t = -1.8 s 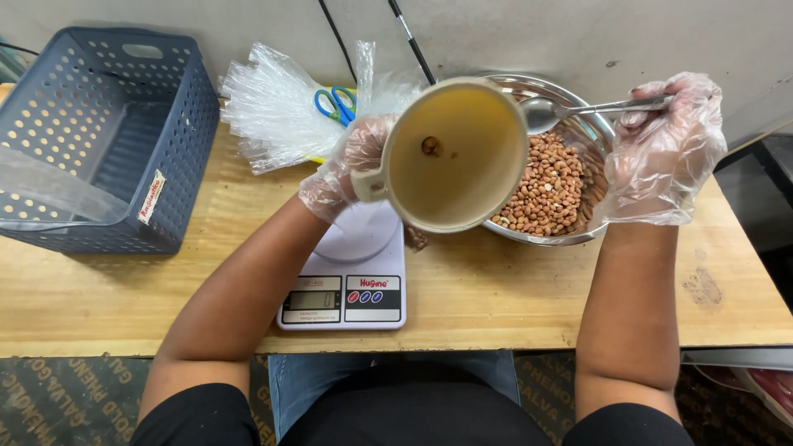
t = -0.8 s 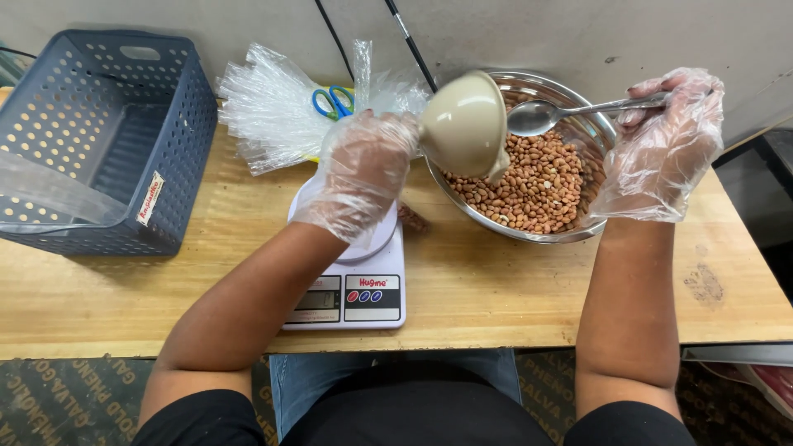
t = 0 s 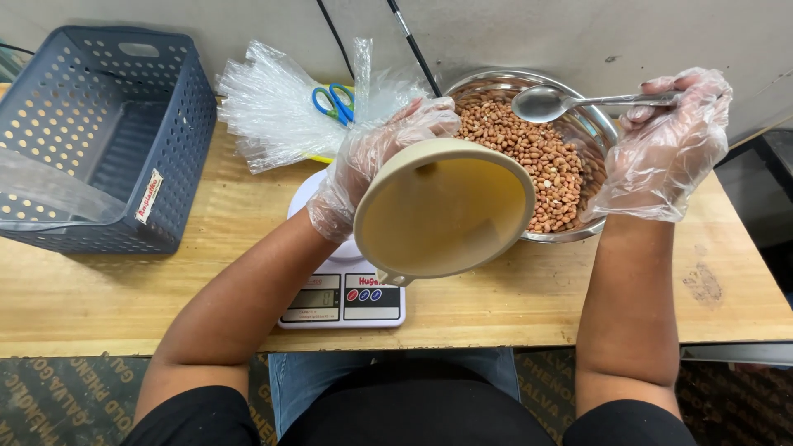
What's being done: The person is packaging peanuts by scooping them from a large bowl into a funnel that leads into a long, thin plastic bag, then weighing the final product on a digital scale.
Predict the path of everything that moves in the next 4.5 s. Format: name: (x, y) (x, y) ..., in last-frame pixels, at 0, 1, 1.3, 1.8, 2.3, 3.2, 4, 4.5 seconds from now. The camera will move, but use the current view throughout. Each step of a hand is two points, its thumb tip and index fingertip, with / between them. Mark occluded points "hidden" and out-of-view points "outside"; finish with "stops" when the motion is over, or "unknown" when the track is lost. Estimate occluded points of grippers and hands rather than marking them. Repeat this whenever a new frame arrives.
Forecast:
beige plastic funnel: (441, 206) (371, 163) (378, 161) (393, 181) (393, 176) (402, 185) (388, 203) (391, 147)
long metal spoon: (592, 100) (539, 125) (533, 111) stops
thin black stick: (415, 50) (415, 50) (415, 50) (432, 38) (436, 91) (450, 296) (406, 246) hidden
left hand: (430, 135)/(454, 134) (329, 169)/(343, 172) (318, 182)/(331, 185) (302, 202)/(314, 202) (310, 202)/(321, 201) (307, 217)/(315, 214) (292, 226)/(300, 222) (281, 219)/(289, 214)
right hand: (695, 91)/(682, 91) (567, 85)/(552, 96) (546, 42)/(553, 29) (431, 49)/(428, 48) unknown

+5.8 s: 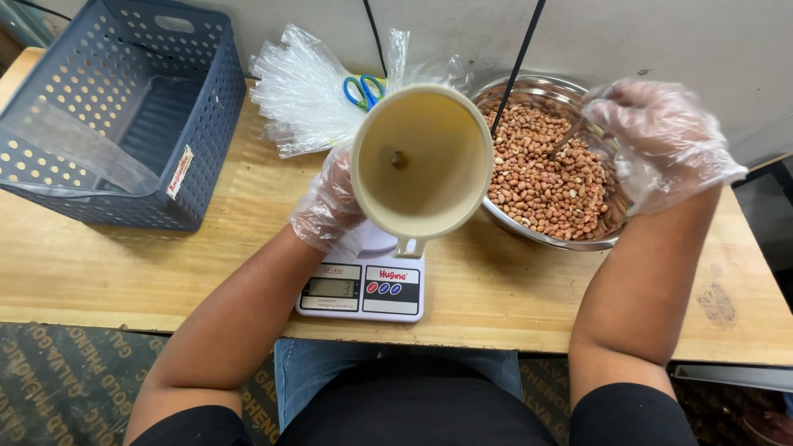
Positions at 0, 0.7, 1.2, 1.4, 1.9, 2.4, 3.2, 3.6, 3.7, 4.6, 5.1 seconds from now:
beige plastic funnel: (420, 161) (449, 171) (451, 153) (452, 148) (448, 102) (516, 24) (481, 28) (471, 27) (455, 23) (477, 96) (514, 99)
long metal spoon: (575, 129) (596, 143) (607, 108) (584, 93) (631, 69) (648, 161) (582, 161) (607, 118) (628, 100) (602, 125) (636, 70)
thin plastic bag of peanuts: hidden (424, 240) (431, 197) (429, 197) (430, 200) (446, 210) (449, 189) (449, 183) (448, 180) (425, 204) (427, 207)
left hand: (394, 155)/(400, 153) (414, 170)/(423, 149) (410, 172)/(415, 163) (410, 174)/(415, 167) (403, 166)/(415, 154) (512, 96)/(531, 85) (490, 84)/(510, 93) (489, 80)/(506, 78) (478, 68)/(497, 67) (432, 140)/(428, 148) (465, 151)/(458, 159)
right hand: (593, 110)/(594, 99) (637, 119)/(629, 121) (657, 93)/(659, 86) (643, 67)/(673, 53) (748, 34)/(758, 41) (768, 63)/(764, 78) (689, 61)/(687, 69) (748, 40)/(721, 63) (742, 43)/(727, 57) (653, 102)/(638, 103) (791, 28)/(779, 36)

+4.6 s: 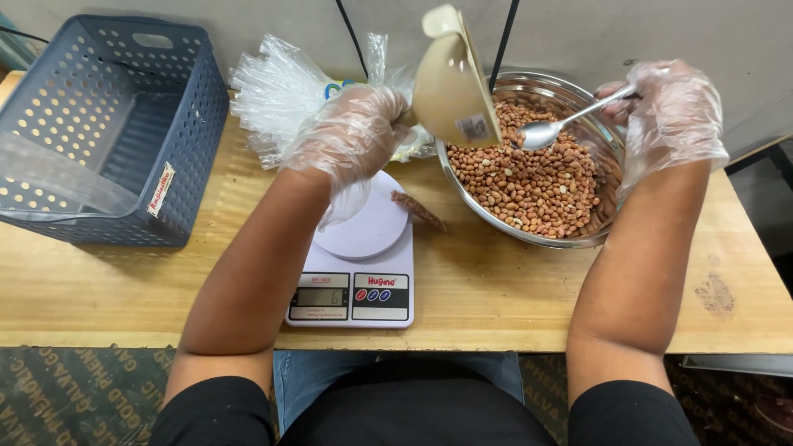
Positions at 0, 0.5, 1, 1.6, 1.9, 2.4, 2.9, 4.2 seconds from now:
beige plastic funnel: (451, 89) (488, 90) (444, 21) (431, 18) (440, 20) (465, 27) (493, 55) (484, 98)
long metal spoon: (585, 111) (608, 54) (699, 85) (664, 85) (581, 133) (559, 102) hidden (561, 96)
thin plastic bag of peanuts: (404, 201) (405, 203) (413, 196) (415, 167) (416, 170) (414, 175) (410, 187) (442, 169)
left hand: (408, 136)/(404, 144) (439, 144)/(433, 153) (446, 92)/(467, 93) (436, 80)/(452, 76) (435, 85)/(450, 83) (445, 98)/(454, 92) (461, 128)/(454, 135) (457, 115)/(465, 60)
right hand: (634, 86)/(620, 87) (756, 2)/(747, 11) outside (713, 56)/(700, 52) (610, 99)/(606, 99) (556, 126)/(540, 83) (539, 141)/(542, 73) (444, 140)/(437, 148)

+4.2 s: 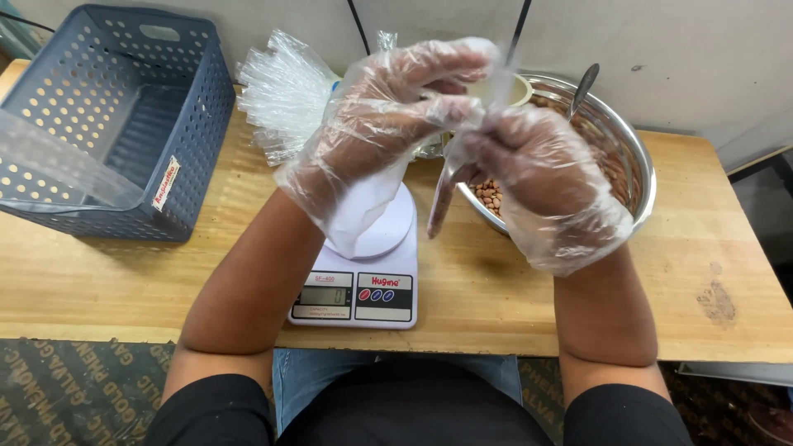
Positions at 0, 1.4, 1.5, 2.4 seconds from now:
thin plastic bag of peanuts: (456, 167) (374, 219) stops
left hand: (476, 114)/(486, 57) (336, 156)/(294, 158) (330, 150)/(293, 146) (372, 144)/(335, 129)
right hand: (458, 139)/(450, 147) (536, 212)/(490, 143) (569, 197)/(533, 137) (387, 283)/(416, 248)

